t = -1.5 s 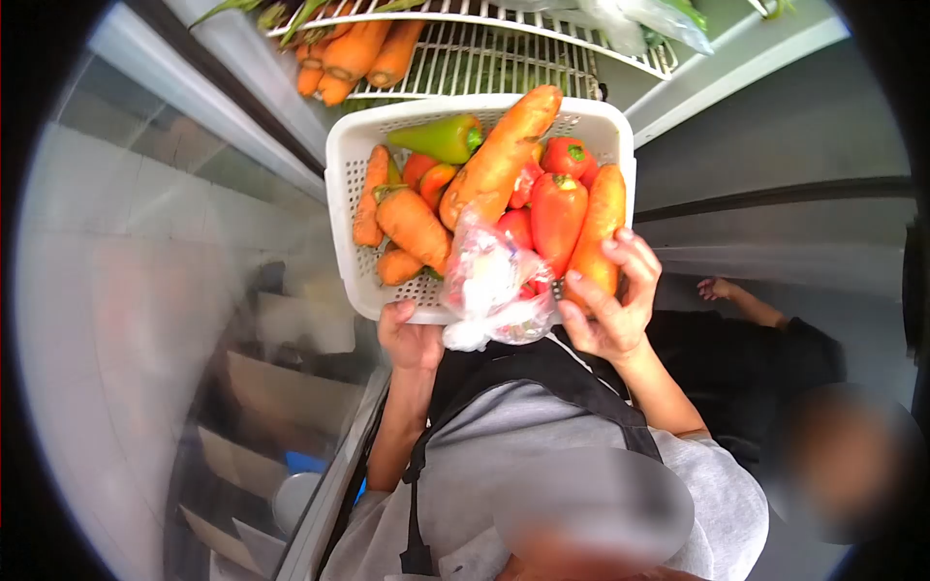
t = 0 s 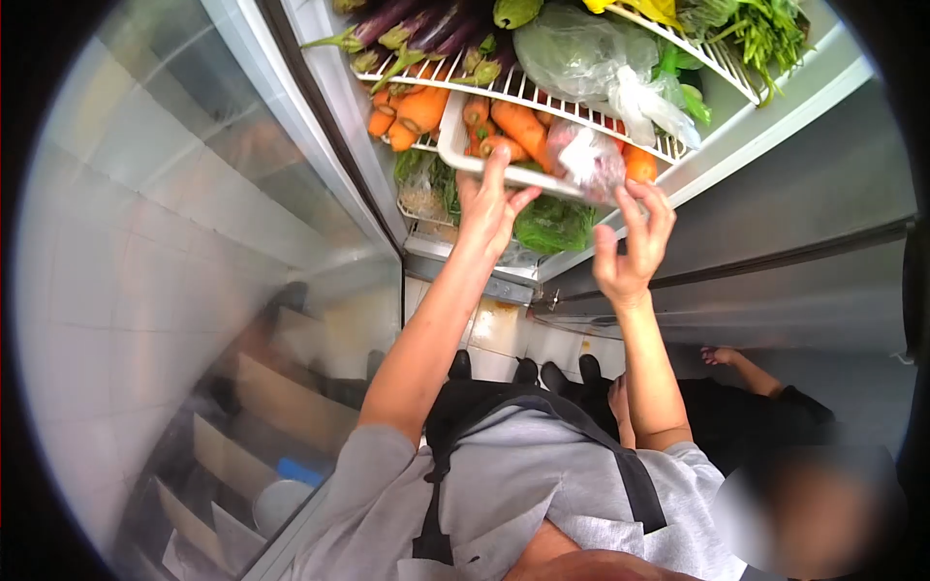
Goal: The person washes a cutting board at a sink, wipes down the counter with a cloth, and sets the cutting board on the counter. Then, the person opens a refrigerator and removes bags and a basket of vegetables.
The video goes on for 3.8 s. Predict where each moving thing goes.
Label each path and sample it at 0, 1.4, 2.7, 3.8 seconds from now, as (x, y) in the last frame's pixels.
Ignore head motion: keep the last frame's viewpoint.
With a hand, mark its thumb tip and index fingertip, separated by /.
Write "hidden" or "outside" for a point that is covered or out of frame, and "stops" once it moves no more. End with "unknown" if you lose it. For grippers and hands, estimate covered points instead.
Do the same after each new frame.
white basket of carrots and peppers: (545, 138) (552, 159) stops
large bag of red-stemmed leafy greens: (453, 196) (472, 189) (406, 369) (418, 357)
left hand: (498, 148)/(493, 145) (459, 221)/(445, 208) (393, 431)/(400, 414) (358, 440)/(383, 394)
right hand: (595, 219)/(613, 189) (486, 217)/(491, 209) (510, 333)/(504, 324) (416, 310)/(405, 288)

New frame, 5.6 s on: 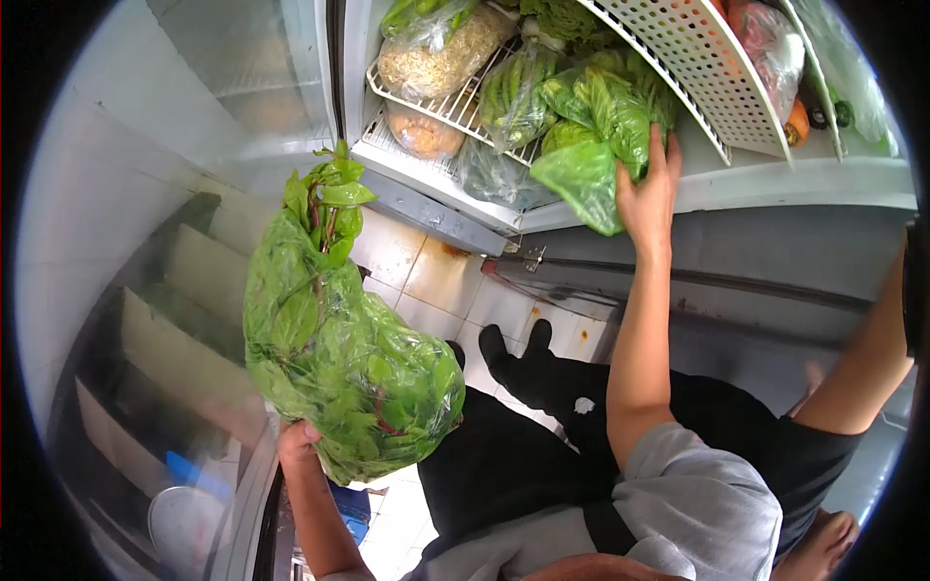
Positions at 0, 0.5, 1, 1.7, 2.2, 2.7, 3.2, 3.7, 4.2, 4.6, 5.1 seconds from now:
clear bag of light green chili peppers: (424, 17) (424, 17) (424, 17) (471, 35) (513, 265) (444, 391) (441, 378) (453, 378) (453, 376) (454, 378) (448, 372)
small clear bag of okra: (514, 96) (514, 96) (514, 96) (514, 96) (514, 96) (514, 96) (514, 96) (514, 90) (512, 76) (499, 85) (449, 147)
right hand: (628, 164)/(654, 125) (485, 226)/(482, 203) (410, 139)/(418, 97) (502, 35)/(492, 29) (526, 224)/(483, 220) (378, 292)/(350, 297) (452, 299)/(389, 294) (500, 120)/(527, 119) (494, 75)/(501, 88) (496, 88)/(493, 90) (474, 192)/(462, 166)

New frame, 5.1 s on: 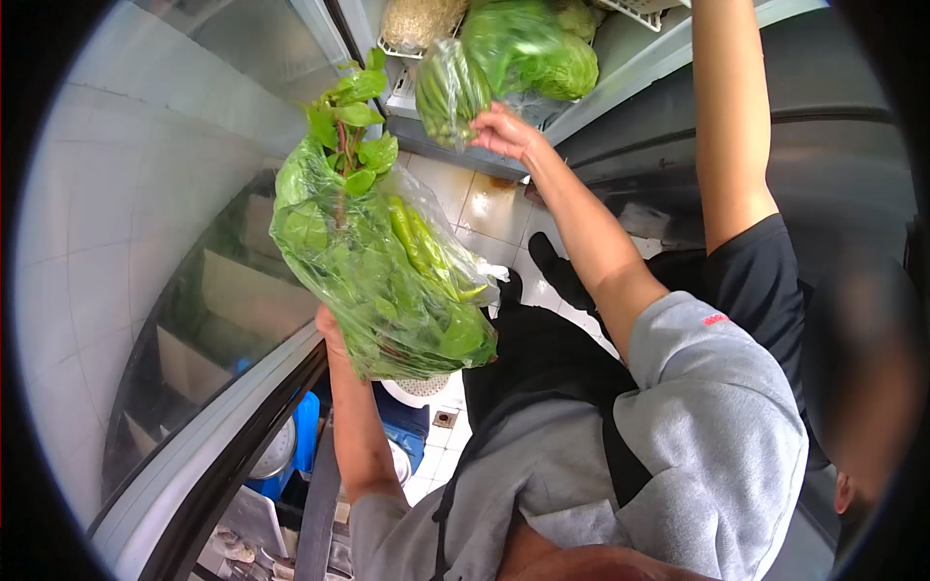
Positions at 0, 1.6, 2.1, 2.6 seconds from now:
large bag of red-stemmed leafy greens: (371, 261) (315, 280) (354, 337) (372, 426)
clear bag of light green chili peppers: (432, 247) (325, 237) (342, 313) (349, 407)
small clear bag of okra: (452, 93) (398, 85) (386, 160) (328, 271)
left hand: (332, 296)/(359, 260) (286, 314)/(303, 285) (375, 356)/(367, 343) (397, 438)/(384, 430)
right hand: (470, 123)/(457, 105) (440, 69)/(427, 66) (416, 152)/(406, 155) (348, 246)/(346, 250)

